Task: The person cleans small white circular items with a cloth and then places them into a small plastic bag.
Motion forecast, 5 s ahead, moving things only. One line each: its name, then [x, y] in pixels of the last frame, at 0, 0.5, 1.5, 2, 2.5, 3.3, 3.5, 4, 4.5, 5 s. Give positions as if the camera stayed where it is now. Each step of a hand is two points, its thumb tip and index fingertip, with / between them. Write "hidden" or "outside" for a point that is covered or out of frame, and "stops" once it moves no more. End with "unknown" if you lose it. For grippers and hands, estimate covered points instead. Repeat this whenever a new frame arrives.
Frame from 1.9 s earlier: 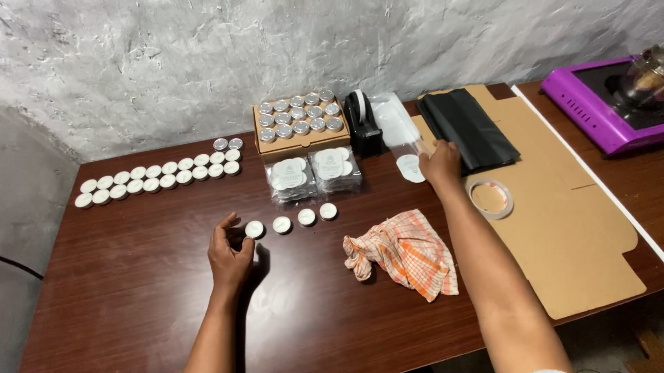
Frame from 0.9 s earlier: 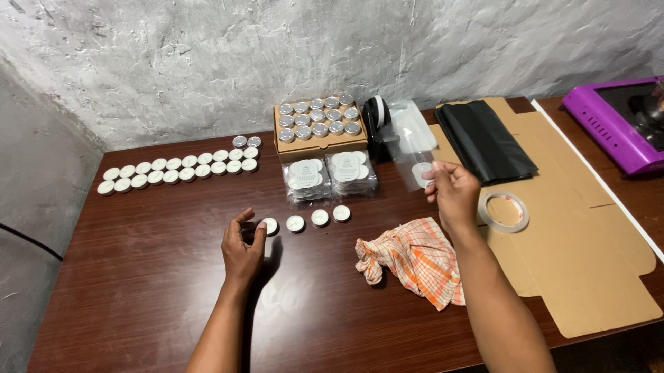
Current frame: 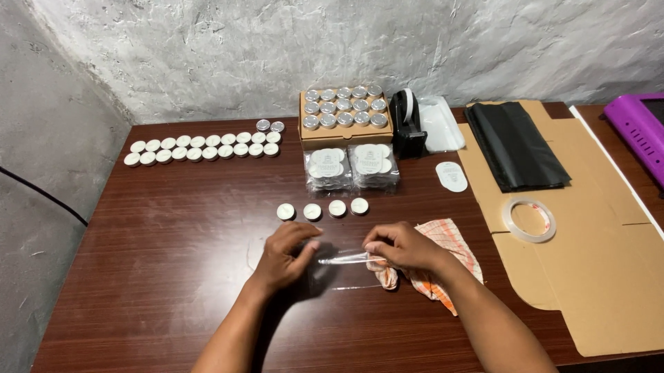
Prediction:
small clear plastic bag: [342, 269] [337, 286] [312, 269] [328, 268] [326, 265] [330, 262] [332, 261] [335, 260] [337, 257] [337, 255]
white tealight candle: [359, 206] [359, 206] [359, 206] [359, 206] [361, 210] [362, 235] [361, 237] [355, 249] stops
left hand: [319, 243]/[321, 234] [339, 259]/[335, 257] [303, 249]/[305, 238] [320, 244]/[320, 242] [316, 243]/[317, 241] [320, 241]/[318, 238] [321, 241]/[320, 238] [323, 241]/[322, 239] [332, 266]/[327, 237] [339, 275]/[332, 237]
right hand: [367, 250]/[366, 251] [353, 257]/[351, 249] [386, 231]/[383, 213] [358, 223]/[360, 197] [360, 220]/[361, 201] [363, 249]/[364, 227] [362, 250]/[363, 230] [359, 263]/[358, 240] stops

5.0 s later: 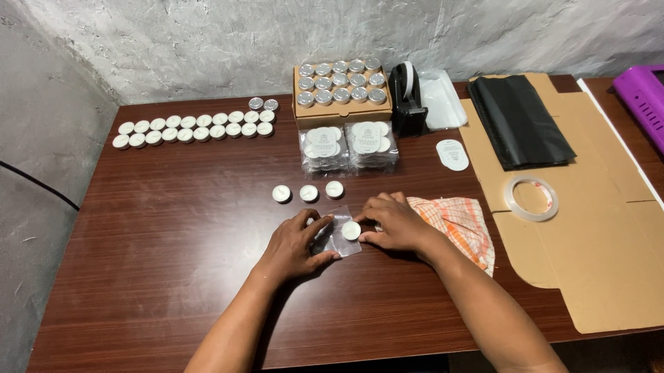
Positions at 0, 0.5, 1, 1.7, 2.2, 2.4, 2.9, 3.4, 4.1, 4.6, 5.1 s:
small clear plastic bag: [336, 235] [331, 233] [314, 231] [299, 231] [300, 230] [305, 228] [325, 232] [335, 237] [335, 238] [328, 237] [318, 239]
white tealight candle: [351, 231] [342, 241] [323, 241] [306, 241] [305, 239] [310, 239] [334, 243] [345, 246] [345, 247] [335, 247] [325, 247]
white tealight candle: [334, 190] [334, 190] [334, 190] [334, 190] [342, 193] [357, 206] [357, 224] [353, 227] [343, 227] [333, 227] [321, 229]
left hand: [338, 255]/[331, 217] [339, 254]/[332, 217] [316, 260]/[311, 218] [298, 258]/[295, 217] [298, 258]/[294, 216] [305, 257]/[300, 216] [328, 260]/[323, 217] [338, 262]/[331, 222] [339, 261]/[331, 222] [329, 262]/[323, 220] [319, 263]/[315, 221]
right hand: [361, 242]/[360, 222] [356, 240]/[358, 233] [360, 222]/[358, 212] [344, 198]/[347, 180] [343, 206]/[345, 185] [359, 217]/[361, 198] [359, 238]/[361, 217] [358, 241]/[361, 220] [356, 232]/[358, 226] [361, 222]/[362, 216] [351, 213]/[353, 203]

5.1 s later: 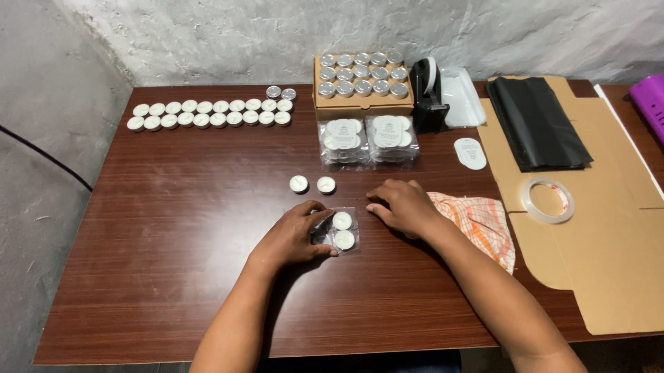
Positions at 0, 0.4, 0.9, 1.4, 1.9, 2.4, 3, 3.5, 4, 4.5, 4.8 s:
small clear plastic bag: [336, 231] [334, 232] [324, 227] [324, 222] [342, 230] [344, 230] [344, 230] [297, 232] [268, 223] [277, 222] [298, 224]
white tealight candle: [343, 239] [342, 240] [331, 237] [331, 232] [349, 238] [350, 238] [351, 239] [302, 241] [274, 231] [282, 228] [304, 230]
white tealight candle: [341, 221] [339, 221] [329, 217] [327, 213] [344, 220] [342, 220] [337, 224] [292, 223] [262, 217] [270, 215] [291, 216]
white tealight candle: [326, 184] [326, 184] [345, 185] [371, 212] [362, 218] [360, 217] [355, 216] [310, 219] [281, 209] [289, 208] [309, 209]
white tealight candle: [299, 183] [299, 183] [299, 183] [299, 183] [299, 183] [299, 183] [299, 183] [299, 183] [299, 183] [313, 193] [343, 215]
left hand: [338, 255]/[333, 213] [337, 257]/[332, 214] [325, 251]/[321, 208] [326, 247]/[319, 204] [347, 253]/[340, 210] [346, 252]/[341, 210] [345, 254]/[340, 212] [294, 254]/[295, 213] [265, 247]/[261, 204] [274, 245]/[270, 203] [294, 243]/[291, 205]
right hand: [369, 207]/[370, 197] [332, 196]/[328, 171] [347, 198]/[347, 180] [373, 226]/[374, 205] [365, 232]/[366, 211] [367, 230]/[364, 198] [367, 224]/[365, 199] [377, 207]/[375, 194] [316, 200]/[317, 183] [316, 206]/[316, 186] [347, 227]/[347, 207]

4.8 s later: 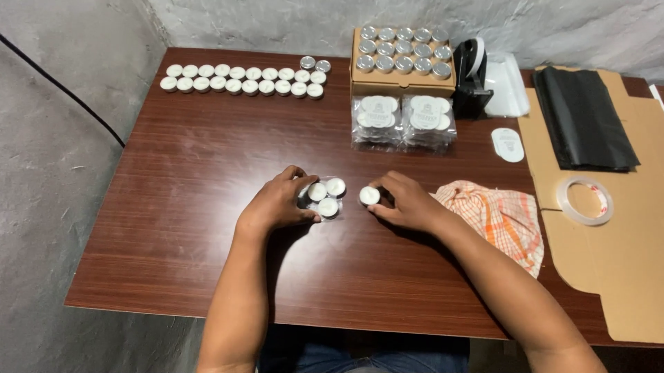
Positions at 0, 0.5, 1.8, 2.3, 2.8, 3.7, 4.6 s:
small clear plastic bag: [323, 200] [350, 204] [360, 208] stops
white tealight candle: [328, 207] [356, 214] [356, 216] [353, 218] [342, 219] stops
white tealight candle: [316, 192] [345, 199] [350, 201] [349, 202] hidden hidden hidden
white tealight candle: [335, 186] [362, 193] [365, 193] [365, 196] [358, 199] [359, 201] [353, 202]
white tealight candle: [369, 196] [381, 208] [374, 209] [374, 214] [363, 217] [364, 219] [357, 218]
left hand: [317, 219]/[317, 180] [348, 227]/[343, 186] [364, 230]/[353, 187] [363, 233]/[358, 187] [364, 235]/[358, 188] [371, 237]/[363, 187] [365, 236]/[361, 190]
right hand: [371, 208]/[373, 188] [384, 223]/[384, 201] [386, 216]/[377, 192] [383, 217]/[377, 194] [376, 222]/[373, 201] [377, 215]/[377, 203] [367, 219]/[372, 210]

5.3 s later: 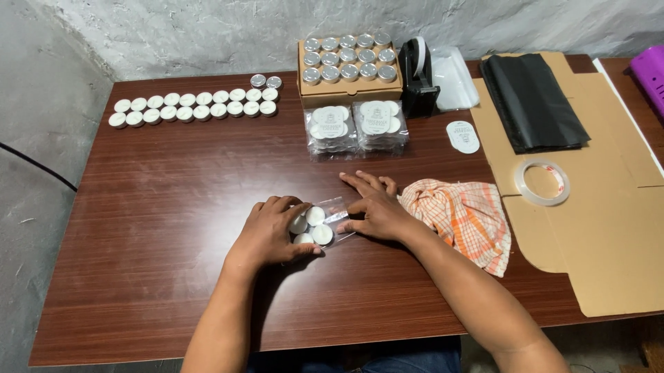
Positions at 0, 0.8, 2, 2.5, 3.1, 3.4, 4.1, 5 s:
small clear plastic bag: [322, 224] [329, 227] [324, 232] [323, 233] [322, 232] [322, 232] [345, 239] [346, 241]
white tealight candle: [303, 240] [305, 240] [343, 244] [357, 242] [359, 242] [359, 252] stops
white tealight candle: [299, 223] hidden [322, 250] [334, 247] [335, 245] [335, 255] stops
white tealight candle: [315, 216] [318, 217] [315, 226] [330, 222] [331, 229] stops
white tealight candle: [322, 234] [323, 236] [339, 222] [359, 218] [361, 219] [358, 231] stops
white oval paper label: [463, 137] [463, 137] [463, 137] [463, 134] [464, 131] [464, 129] [365, 172] [344, 202]
left hand: [321, 251]/[309, 207] [326, 250]/[319, 207] [331, 226]/[307, 194] [323, 223]/[301, 188] [319, 219]/[301, 188] [296, 203]/[296, 187] [321, 214]/[318, 190] [317, 217]/[314, 193]
right hand: [339, 233]/[348, 222] [336, 231]/[340, 220] [464, 145]/[479, 141] [459, 143]/[471, 139] [460, 143]/[476, 134] [466, 138]/[474, 136] [380, 169]/[371, 157] [349, 184]/[345, 176]

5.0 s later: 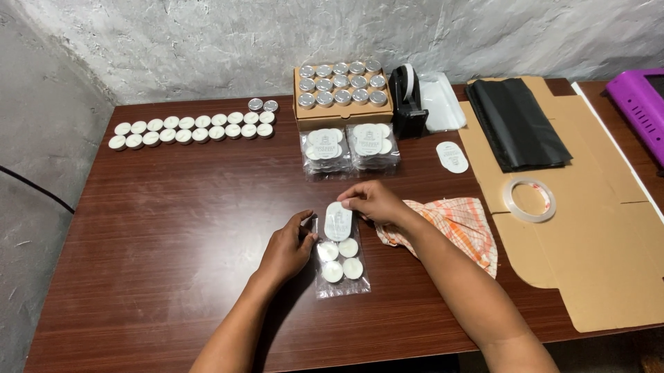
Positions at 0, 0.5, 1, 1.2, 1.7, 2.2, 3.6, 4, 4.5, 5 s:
white oval paper label: [338, 221] [339, 237] [341, 244] [342, 246] [342, 247] [341, 244] [343, 250] [340, 256] stops
left hand: [313, 235]/[309, 211] [313, 237]/[312, 217] [311, 236]/[311, 217] [310, 236]/[311, 218] [321, 261]/[313, 211] [322, 262]/[313, 211] [323, 262]/[313, 212] [319, 253]/[312, 214] [322, 237]/[321, 227] [316, 239]/[316, 246]
right hand: [344, 202]/[339, 195] [338, 224]/[334, 215] [344, 232]/[340, 223] [342, 232]/[340, 225] [341, 229]/[340, 226] [342, 226]/[338, 222] [344, 232]/[338, 224] [344, 230]/[337, 225] [361, 221]/[358, 207] [368, 243]/[367, 241]

